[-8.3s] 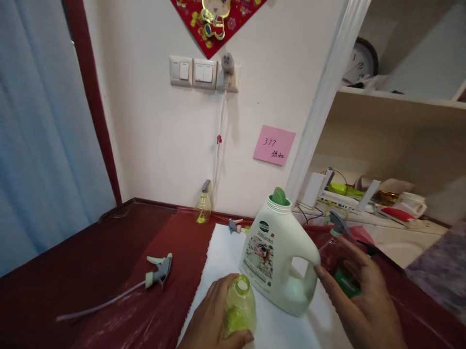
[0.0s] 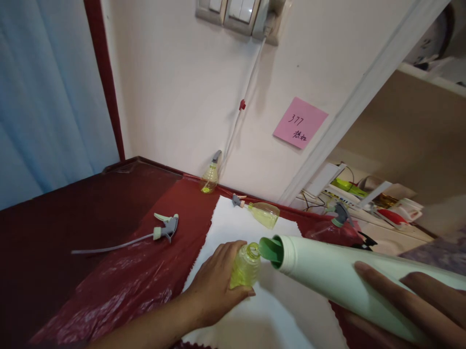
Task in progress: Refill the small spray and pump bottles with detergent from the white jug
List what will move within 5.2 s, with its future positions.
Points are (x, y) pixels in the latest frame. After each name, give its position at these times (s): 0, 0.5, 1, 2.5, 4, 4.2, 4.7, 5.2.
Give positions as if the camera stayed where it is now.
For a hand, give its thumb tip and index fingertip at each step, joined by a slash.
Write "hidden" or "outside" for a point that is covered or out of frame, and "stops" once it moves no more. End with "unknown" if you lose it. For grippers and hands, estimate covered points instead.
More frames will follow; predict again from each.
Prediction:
white detergent jug: hidden (335, 279) (373, 262) (327, 226) stops
ribbed yellow spray bottle: (245, 267) (243, 266) (245, 264) (242, 265) (241, 265) (242, 266) (243, 267) (257, 273)
grey spray head with green trigger: (167, 228) (167, 228) (167, 228) (201, 149) (242, 223) (251, 230) (253, 231) (257, 231)
left hand: (247, 292)/(247, 246) (246, 289)/(245, 244) (243, 254)/(238, 231) (203, 172)/(198, 167) (250, 241)/(242, 233) (257, 247)/(249, 236) (258, 247)/(252, 236) (259, 246)/(253, 233)

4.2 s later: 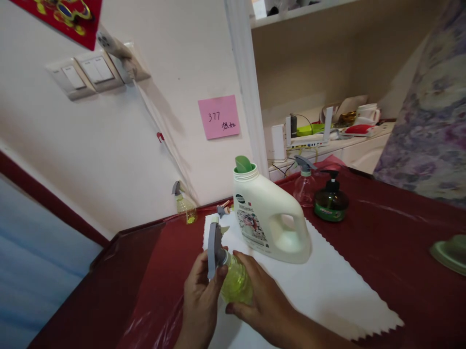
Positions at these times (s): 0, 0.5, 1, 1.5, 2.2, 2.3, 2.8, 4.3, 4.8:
ribbed yellow spray bottle: (235, 281) (237, 282) (235, 286) (237, 288) (235, 290) stops
left hand: (224, 263)/(221, 253) (224, 263)/(223, 252) (224, 261)/(224, 248) (227, 267)/(223, 253) (230, 261)/(224, 255) (226, 262)/(225, 258) (233, 262)/(224, 253) (227, 266)/(230, 255) (232, 264)/(226, 254)
right hand: (233, 310)/(232, 252) (235, 310)/(235, 251) (226, 247)/(204, 236) (224, 249)/(223, 251) (228, 255)/(225, 256) (227, 254)/(224, 256) stops

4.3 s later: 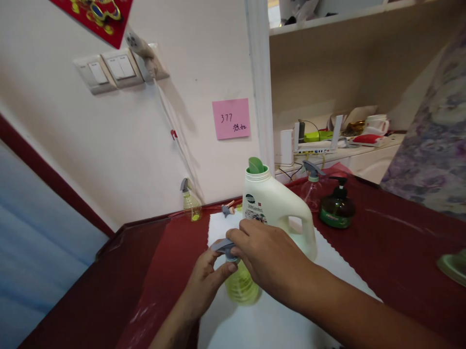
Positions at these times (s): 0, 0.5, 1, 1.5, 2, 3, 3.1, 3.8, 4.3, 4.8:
grey spray head with green trigger: (225, 248) (225, 248) (226, 246) (226, 246) (226, 247) (226, 247) (226, 247) (234, 244) (238, 244) (240, 245)
left hand: (236, 261)/(238, 252) (242, 259)/(235, 250) (242, 264)/(237, 249) (235, 260)/(239, 252) (236, 259)/(236, 256) (237, 262)/(239, 253) (240, 263)/(237, 249) (237, 259)/(243, 244) (236, 262)/(241, 243) (213, 253)/(227, 241)
right hand: (238, 250)/(235, 250) (239, 249)/(235, 248) (240, 249)/(235, 247) (239, 248)/(236, 248) (239, 249)/(236, 249) (241, 248)/(236, 248) (241, 249)/(236, 249) (241, 256)/(232, 215) (255, 289)/(261, 233) (245, 304)/(248, 251)

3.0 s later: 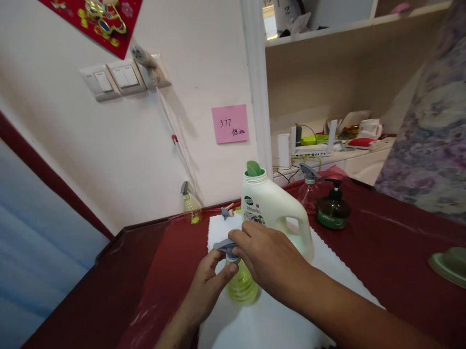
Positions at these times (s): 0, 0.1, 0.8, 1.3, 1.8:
grey spray head with green trigger: (226, 247) (226, 247) (234, 244) (238, 245) (239, 246)
left hand: (237, 262)/(238, 253) (239, 263)/(237, 249) (237, 258)/(242, 244) (236, 261)/(240, 243) (214, 254)/(227, 242)
right hand: (241, 248)/(236, 248) (240, 249)/(236, 249) (241, 255)/(232, 215) (254, 289)/(260, 234) (245, 304)/(247, 252)

